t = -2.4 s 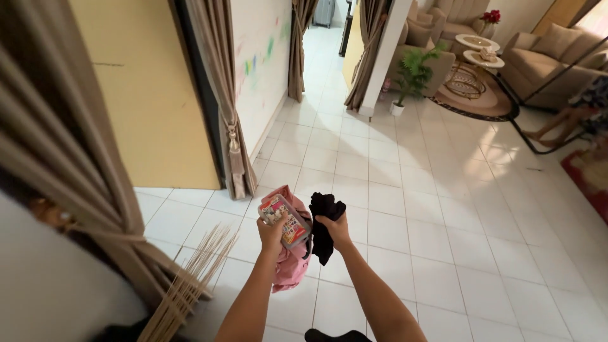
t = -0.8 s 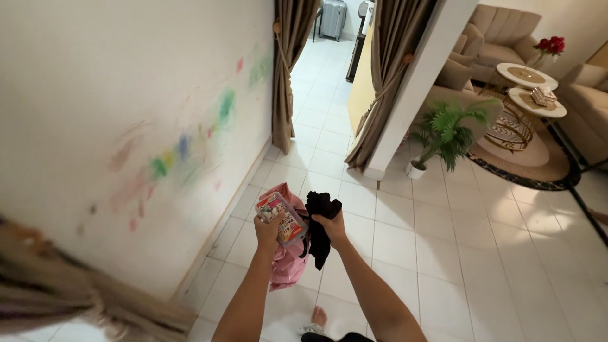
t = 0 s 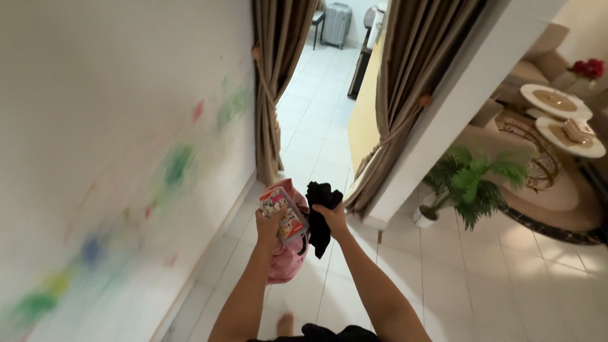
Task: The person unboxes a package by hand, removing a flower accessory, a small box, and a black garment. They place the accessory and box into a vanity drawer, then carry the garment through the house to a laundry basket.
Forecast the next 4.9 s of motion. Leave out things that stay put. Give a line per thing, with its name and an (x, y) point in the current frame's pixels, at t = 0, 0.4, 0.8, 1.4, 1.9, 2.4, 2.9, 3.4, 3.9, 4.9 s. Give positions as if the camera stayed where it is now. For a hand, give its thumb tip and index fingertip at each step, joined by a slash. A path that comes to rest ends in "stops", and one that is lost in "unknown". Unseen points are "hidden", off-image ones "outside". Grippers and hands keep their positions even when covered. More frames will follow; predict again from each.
small clear box with colorful label: (284, 213) (301, 146) (313, 108) (316, 75) (319, 53) (319, 35) (319, 20) (330, 6) outside (358, 28)
pink plastic mailer bag: (287, 251) (302, 174) (314, 130) (317, 92) (322, 67) (322, 47) (314, 34) (322, 19) (322, 17) (337, 31)
black garment: (322, 211) (330, 144) (335, 102) (336, 69) (338, 57) (331, 41) (324, 31) (327, 14) (327, 13) (346, 26)
left hand: (284, 208)/(270, 207) (303, 139)/(293, 140) (314, 102)/(304, 105) (317, 69)/(309, 71) (319, 47)/(313, 51) (319, 30)/(314, 35) (313, 14)/(310, 22) (324, 7)/(324, 9) (327, 8)/(324, 7) (345, 24)/(345, 25)
right hand: (315, 208)/(324, 197) (325, 139)/(331, 133) (330, 99)/(333, 95) (333, 66)/(337, 63) (336, 50)/(345, 50) (330, 32)/(330, 34) (322, 16)/(323, 20) (333, 6)/(329, 8) outside/(331, 1) (358, 27)/(358, 29)

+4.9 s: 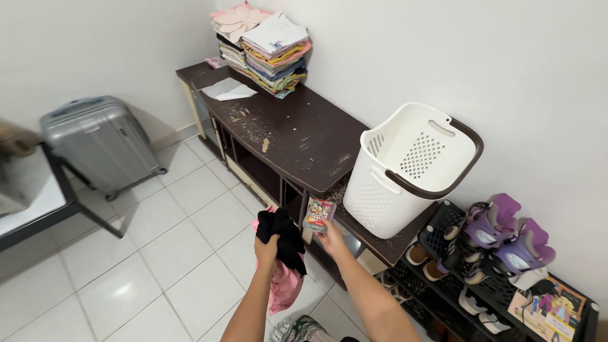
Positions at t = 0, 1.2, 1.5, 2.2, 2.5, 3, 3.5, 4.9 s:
small clear box with colorful label: (318, 215) (320, 199) hidden hidden hidden hidden hidden hidden
pink plastic mailer bag: (282, 276) (280, 244) (263, 233) (98, 263) outside outside hidden hidden
black garment: (282, 236) (282, 209) (263, 198) (136, 216) (23, 284) outside hidden hidden
left hand: (278, 235)/(265, 227) (278, 209)/(270, 202) (260, 197)/(249, 189) (95, 249)/(44, 252) outside outside unknown
right hand: (323, 215)/(319, 215) (317, 198)/(328, 194) (274, 185)/(288, 179) (129, 200)/(129, 198) outside/(2, 265) outside unknown

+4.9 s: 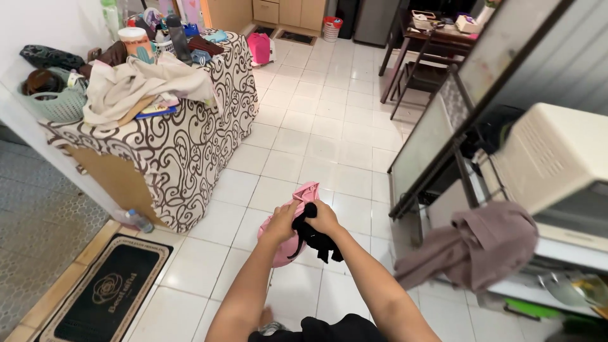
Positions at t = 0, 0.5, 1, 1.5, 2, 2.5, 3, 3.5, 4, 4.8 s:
pink plastic mailer bag: (287, 228) (277, 155) (290, 110) (292, 78) (301, 49) (301, 28) (303, 24) (310, 7) (315, 6) outside
black garment: (313, 232) (300, 151) (307, 104) (307, 73) (308, 50) (307, 29) (309, 24) (314, 6) outside outside
left hand: (292, 233)/(298, 202) (285, 140)/(291, 136) (291, 96)/(299, 91) (296, 63)/(301, 57) (301, 43)/(302, 42) (298, 27)/(301, 23) (301, 16)/(303, 14) (308, 4)/outside (313, 0)/outside outside
right hand: (306, 219)/(309, 206) (293, 145)/(299, 121) (302, 97)/(303, 88) (304, 68)/(305, 62) (307, 45)/(309, 38) (304, 25)/(304, 17) (308, 20)/(308, 16) (313, 3)/outside outside outside

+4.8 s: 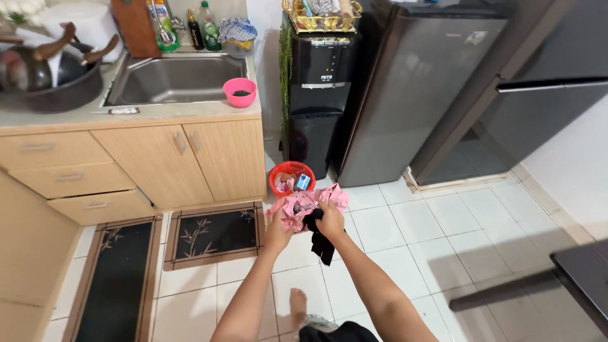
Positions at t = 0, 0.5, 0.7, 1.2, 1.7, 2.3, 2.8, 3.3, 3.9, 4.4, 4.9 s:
pink plastic mailer bag: (304, 206) (298, 162) (296, 156) (281, 156) (285, 157) (285, 157) (285, 157) hidden hidden hidden hidden
black garment: (319, 234) (311, 174) (309, 167) (299, 164) (274, 146) (196, 187) outside outside hidden hidden hidden
left hand: (292, 227)/(281, 205) (281, 172)/(273, 163) (277, 161)/(272, 154) (271, 156)/(266, 150) (244, 156)/(235, 152) (164, 215)/(146, 216) outside outside unknown
right hand: (317, 216)/(318, 204) (310, 163)/(310, 152) (307, 155)/(306, 145) (300, 156)/(302, 139) (271, 134)/(273, 120) (187, 172)/(187, 158) outside outside unknown

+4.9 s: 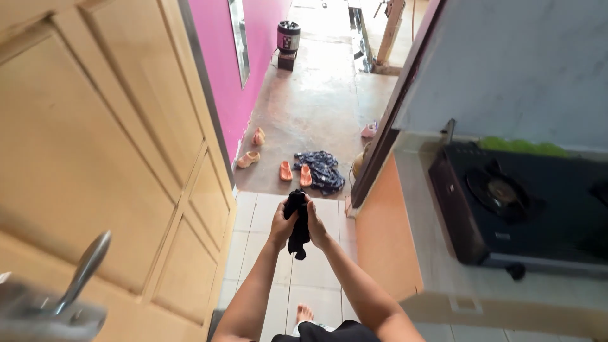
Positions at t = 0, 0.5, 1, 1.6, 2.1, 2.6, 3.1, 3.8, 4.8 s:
black garment: (297, 219) (304, 144) (318, 91) (342, 64) (356, 48) (377, 35) (403, 27) (446, 25) (522, 35)
left hand: (298, 211)/(294, 200) (302, 136)/(299, 128) (313, 78)/(312, 71) (336, 57)/(335, 53) (353, 43)/(352, 40) (374, 33)/(376, 28) (400, 22)/(400, 22) (445, 19)/(447, 22) (518, 38)/(528, 35)
right hand: (312, 204)/(301, 194) (309, 133)/(308, 130) (314, 109)/(314, 109) (350, 64)/(349, 63) (364, 45)/(363, 44) (386, 33)/(383, 35) (408, 25)/(409, 25) (452, 24)/(452, 25) (520, 32)/(533, 31)

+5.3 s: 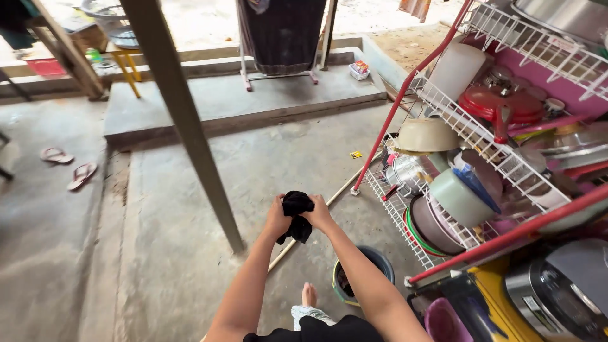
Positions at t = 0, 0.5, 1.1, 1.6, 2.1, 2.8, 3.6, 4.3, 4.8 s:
black garment: (296, 211) (312, 131) (323, 78) (346, 58) (369, 43) (400, 29) (438, 20) (469, 17) (498, 14)
left hand: (290, 214)/(285, 197) (305, 136)/(302, 126) (317, 83)/(318, 74) (340, 62)/(343, 54) (365, 42)/(367, 36) (397, 28)/(400, 24) (435, 22)/(437, 17) (466, 18)/(468, 15) (495, 15)/(498, 12)
right hand: (298, 211)/(302, 201) (310, 130)/(315, 124) (319, 75)/(327, 64) (344, 57)/(349, 50) (370, 41)/(373, 37) (402, 27)/(406, 26) (441, 19)/(444, 17) (471, 16)/(475, 16) (500, 13)/(504, 12)

